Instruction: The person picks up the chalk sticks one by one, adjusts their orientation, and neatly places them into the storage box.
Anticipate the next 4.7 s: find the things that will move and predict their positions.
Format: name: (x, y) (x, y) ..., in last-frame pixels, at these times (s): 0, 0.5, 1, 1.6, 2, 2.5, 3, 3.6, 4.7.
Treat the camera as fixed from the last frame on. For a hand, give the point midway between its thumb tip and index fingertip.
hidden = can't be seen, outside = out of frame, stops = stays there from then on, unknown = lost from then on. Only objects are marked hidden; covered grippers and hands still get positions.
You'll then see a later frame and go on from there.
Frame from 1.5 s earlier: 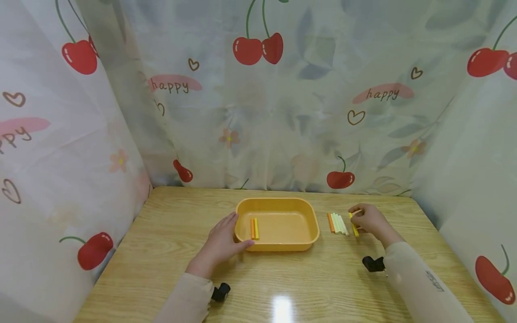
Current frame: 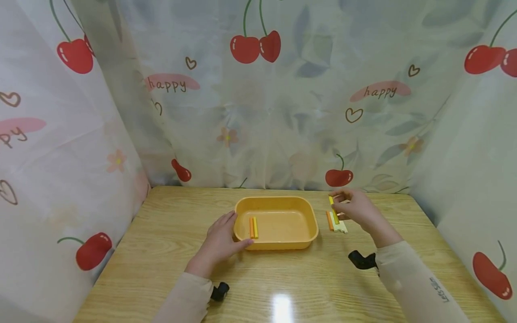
yellow chalk stick: (334, 210) (317, 203) (295, 202) (272, 210) (267, 219) (262, 226) stops
right hand: (327, 198) (311, 193) (291, 193) (271, 201) (265, 210) (260, 217) (259, 218) (262, 214) (276, 210)

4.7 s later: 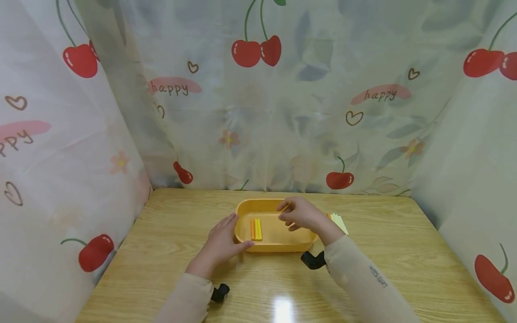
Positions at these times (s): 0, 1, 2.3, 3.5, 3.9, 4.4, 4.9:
right hand: (277, 212) (308, 211) (339, 207) (339, 215) (338, 216) (339, 218) (341, 221)

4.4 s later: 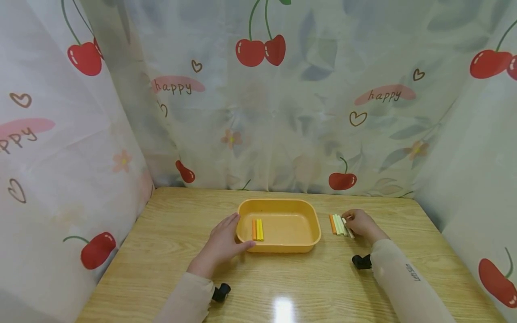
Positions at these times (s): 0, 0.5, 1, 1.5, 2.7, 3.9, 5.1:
white chalk stick: (349, 228) (351, 230) (354, 227) (352, 222) (317, 204) (279, 209) (267, 228)
right hand: (342, 219) (344, 222) (347, 217) (345, 212) (312, 195) (277, 201) (266, 220)

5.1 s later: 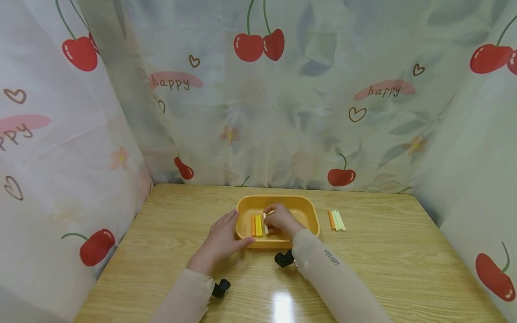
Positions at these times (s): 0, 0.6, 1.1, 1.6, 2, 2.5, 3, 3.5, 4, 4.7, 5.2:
right hand: (265, 216) (264, 217) (266, 213) (267, 209) (272, 206) (283, 203) (295, 202) (313, 200) (326, 202) (336, 205) (337, 209)

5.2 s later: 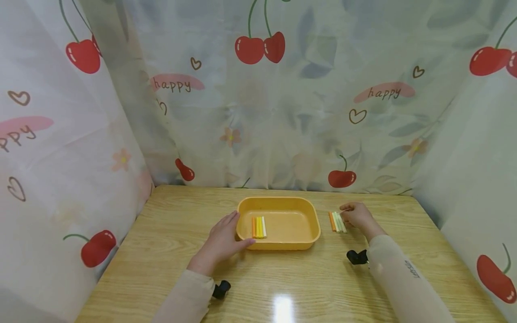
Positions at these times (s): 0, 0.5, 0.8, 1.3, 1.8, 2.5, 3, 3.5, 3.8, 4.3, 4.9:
white chalk stick: (343, 223) (342, 221) (343, 222) (344, 223) (347, 222) (345, 216) (341, 211) (332, 204) (322, 202) (304, 202) (286, 207)
right hand: (338, 210) (337, 212) (337, 213) (338, 215) (340, 214) (339, 207) (334, 201) (325, 194) (317, 191) (300, 192) (283, 198)

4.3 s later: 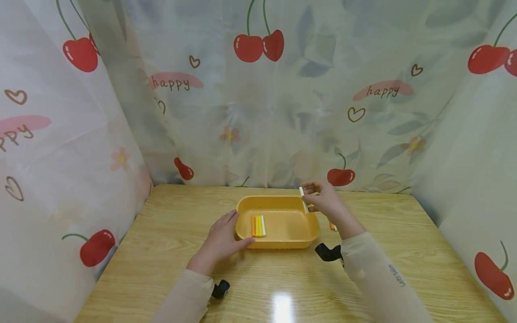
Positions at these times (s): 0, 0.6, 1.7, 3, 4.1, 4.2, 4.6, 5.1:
white chalk stick: (304, 200) (285, 206) (270, 219) (267, 225) stops
right hand: (299, 190) (282, 196) (269, 212) (268, 215) (281, 205) (282, 205) (290, 204) (302, 202)

